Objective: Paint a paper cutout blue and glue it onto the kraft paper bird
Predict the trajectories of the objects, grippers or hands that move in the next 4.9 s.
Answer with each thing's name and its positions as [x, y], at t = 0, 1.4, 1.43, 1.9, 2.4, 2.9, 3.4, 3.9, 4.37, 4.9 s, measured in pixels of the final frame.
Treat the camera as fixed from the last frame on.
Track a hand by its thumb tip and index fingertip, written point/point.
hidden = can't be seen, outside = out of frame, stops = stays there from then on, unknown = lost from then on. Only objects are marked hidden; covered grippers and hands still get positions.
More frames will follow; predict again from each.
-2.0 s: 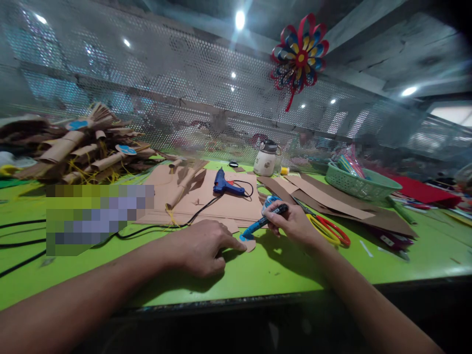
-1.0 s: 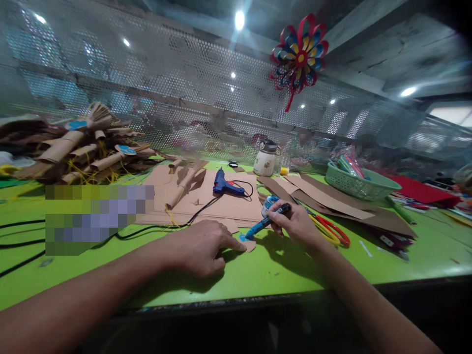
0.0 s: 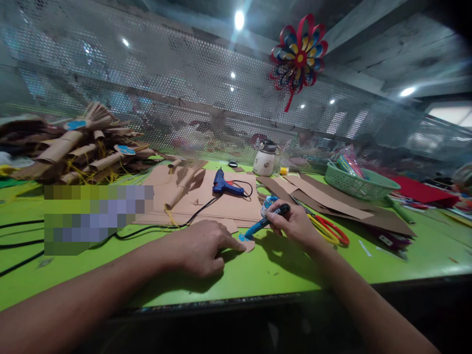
blue and black marker pen: [266, 221] [281, 207] [284, 204] [286, 197] [297, 194] [267, 221] stops
right hand: [266, 215]/[269, 218] [282, 200]/[284, 204] [286, 198]/[288, 202] [284, 191]/[285, 195] [302, 186]/[305, 190] [267, 215]/[270, 218] [264, 216]/[266, 218] stops

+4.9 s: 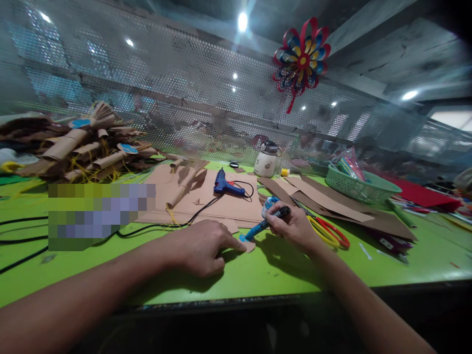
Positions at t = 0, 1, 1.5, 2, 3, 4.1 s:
blue and black marker pen: [266, 223] [268, 223] [266, 224] [266, 224] [274, 217] [267, 223]
right hand: [265, 218]/[268, 220] [268, 217]/[271, 219] [266, 219]/[268, 221] [266, 218]/[268, 221] [274, 208]/[277, 214] [267, 217]/[269, 220]

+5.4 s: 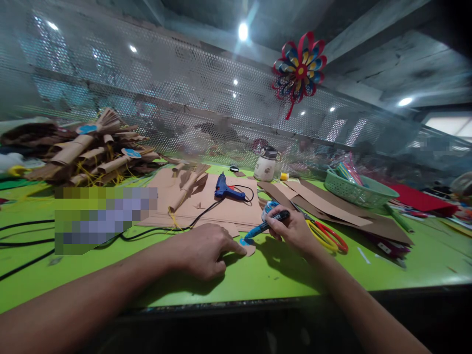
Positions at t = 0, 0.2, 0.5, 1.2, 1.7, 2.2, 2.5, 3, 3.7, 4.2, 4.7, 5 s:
blue and black marker pen: [266, 225] [265, 226] [269, 223] [269, 224] [278, 218] [270, 227] [270, 227] [271, 226] [273, 226] [273, 226] [267, 226] [264, 228]
right hand: [266, 219]/[269, 223] [266, 221]/[267, 225] [269, 218]/[272, 221] [269, 218]/[273, 221] [279, 209]/[281, 214] [269, 220]/[272, 224] [269, 221]/[273, 224] [270, 217]/[274, 221] [271, 218]/[275, 221] [272, 219]/[276, 222] [268, 220]/[270, 224] [265, 223]/[267, 227]

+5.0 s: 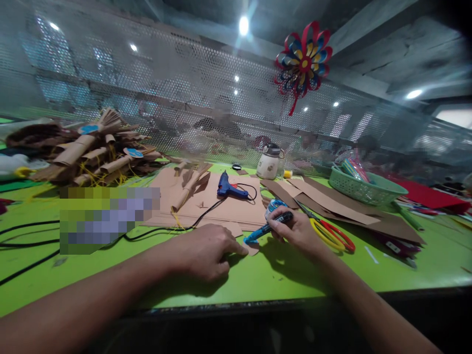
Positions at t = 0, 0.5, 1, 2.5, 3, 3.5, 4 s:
blue and black marker pen: [268, 227] [267, 228] [267, 227] [271, 227] [271, 225] [274, 223] [287, 211]
right hand: [269, 222]/[270, 226] [269, 224]/[270, 227] [268, 223]/[269, 226] [271, 222]/[274, 224] [271, 220]/[273, 223] [274, 217]/[276, 220] [291, 201]/[291, 209]

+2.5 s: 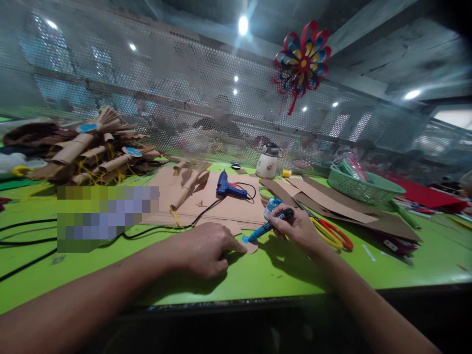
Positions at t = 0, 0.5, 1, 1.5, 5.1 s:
blue and black marker pen: [270, 225] [269, 224] [272, 221] [285, 210] [274, 235]
right hand: [270, 220]/[272, 222] [269, 219]/[271, 221] [273, 216]/[275, 219] [289, 200]/[289, 207] [275, 229]/[276, 234]

